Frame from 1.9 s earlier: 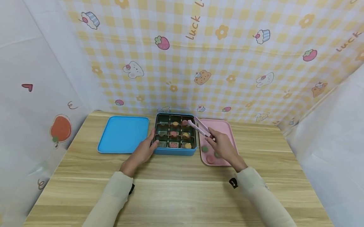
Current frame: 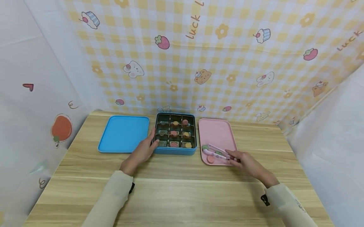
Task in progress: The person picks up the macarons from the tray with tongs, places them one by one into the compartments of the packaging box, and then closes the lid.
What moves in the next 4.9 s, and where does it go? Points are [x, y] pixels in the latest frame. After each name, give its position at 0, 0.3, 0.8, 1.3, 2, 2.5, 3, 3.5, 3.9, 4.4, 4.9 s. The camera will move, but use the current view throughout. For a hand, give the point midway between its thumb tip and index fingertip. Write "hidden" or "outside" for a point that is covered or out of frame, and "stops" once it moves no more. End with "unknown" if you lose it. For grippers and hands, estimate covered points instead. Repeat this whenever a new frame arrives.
pink-tipped tongs: [221, 154] [221, 154] [223, 149] [220, 143] [197, 139] [187, 142] [182, 143] [180, 144] [181, 144] [191, 140] [212, 141]
green macaron: [205, 148] [205, 148] [207, 143] [204, 135] [181, 132] [170, 135] [165, 138] [164, 139] [161, 143] stops
right hand: [225, 157] [225, 157] [228, 154] [224, 148] [201, 144] [190, 145] [185, 146] [183, 147] [183, 146] [194, 144] [216, 146]

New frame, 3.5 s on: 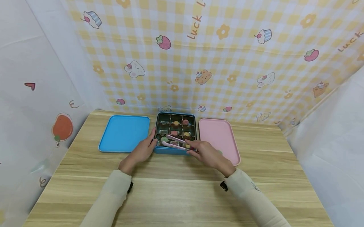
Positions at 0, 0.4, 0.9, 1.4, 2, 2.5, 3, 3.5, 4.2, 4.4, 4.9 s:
pink-tipped tongs: [181, 144] [181, 144] [191, 140] [212, 141] [227, 151] [234, 157] [235, 158] [235, 159] [228, 149] [225, 146] [219, 143]
green macaron: [220, 153] [220, 153] [220, 153] [220, 153] [220, 153] [220, 153] [219, 153] [218, 153] [212, 141] [210, 139] [203, 136]
right hand: [183, 147] [184, 146] [195, 144] [216, 146] [232, 154] [241, 161] [241, 162] [240, 162] [233, 154] [231, 152] [223, 148]

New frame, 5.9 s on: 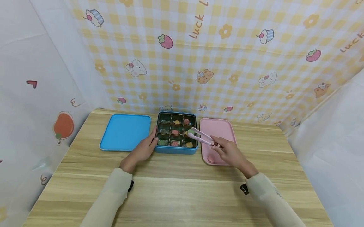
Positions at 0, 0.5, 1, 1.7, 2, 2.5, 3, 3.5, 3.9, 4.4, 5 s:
pink-tipped tongs: [205, 138] [196, 136] [188, 136] [184, 136] [182, 135] [182, 135] [183, 135] [194, 134] [209, 135] [219, 145] [227, 159]
green macaron: [191, 131] [181, 130] [174, 131] [170, 131] [169, 130] [168, 130] [163, 131] stops
right hand: [210, 143] [201, 141] [192, 140] [187, 140] [185, 139] [185, 139] [187, 139] [198, 138] [213, 141] [224, 150] [232, 161]

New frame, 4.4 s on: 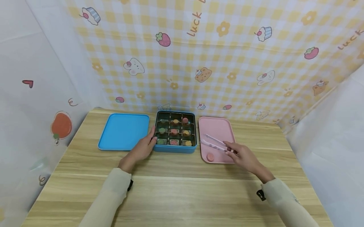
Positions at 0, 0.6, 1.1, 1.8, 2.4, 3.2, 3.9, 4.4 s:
pink-tipped tongs: [218, 144] [226, 157] [227, 157] [225, 157] [224, 155] [219, 139] [208, 128] [199, 126]
pink macaron: [210, 156] [210, 156] [209, 155] [208, 154] [207, 150] [205, 132] [195, 120] [186, 119]
right hand: [223, 148] [231, 159] [232, 160] [230, 161] [229, 158] [224, 144] [213, 133] [204, 130]

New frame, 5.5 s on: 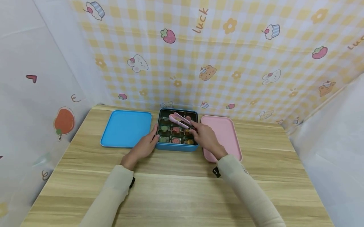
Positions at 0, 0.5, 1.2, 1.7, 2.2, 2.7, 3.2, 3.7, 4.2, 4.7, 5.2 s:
pink-tipped tongs: [184, 122] [182, 121] [180, 121] [181, 120] [187, 120] [196, 120] [207, 123] [216, 127] [222, 134] [225, 141] [227, 146]
right hand: [187, 125] [185, 124] [183, 125] [184, 124] [190, 124] [199, 126] [210, 128] [218, 133] [224, 140] [229, 147] [231, 152]

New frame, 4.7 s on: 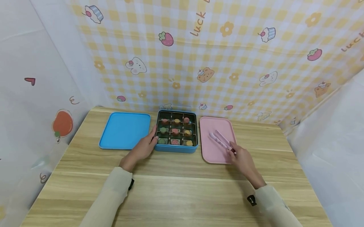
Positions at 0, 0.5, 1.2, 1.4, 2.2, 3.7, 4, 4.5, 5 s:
pink-tipped tongs: [224, 142] [226, 147] [225, 146] [225, 147] [225, 147] [227, 150] stops
left hand: [154, 131] [154, 131] [154, 131] [154, 131] [149, 128] [110, 123] [103, 124] [98, 126] [99, 128]
right hand: [227, 148] [230, 153] [230, 159] [230, 159] [227, 145] [158, 129] [145, 132] [137, 134] [139, 131]

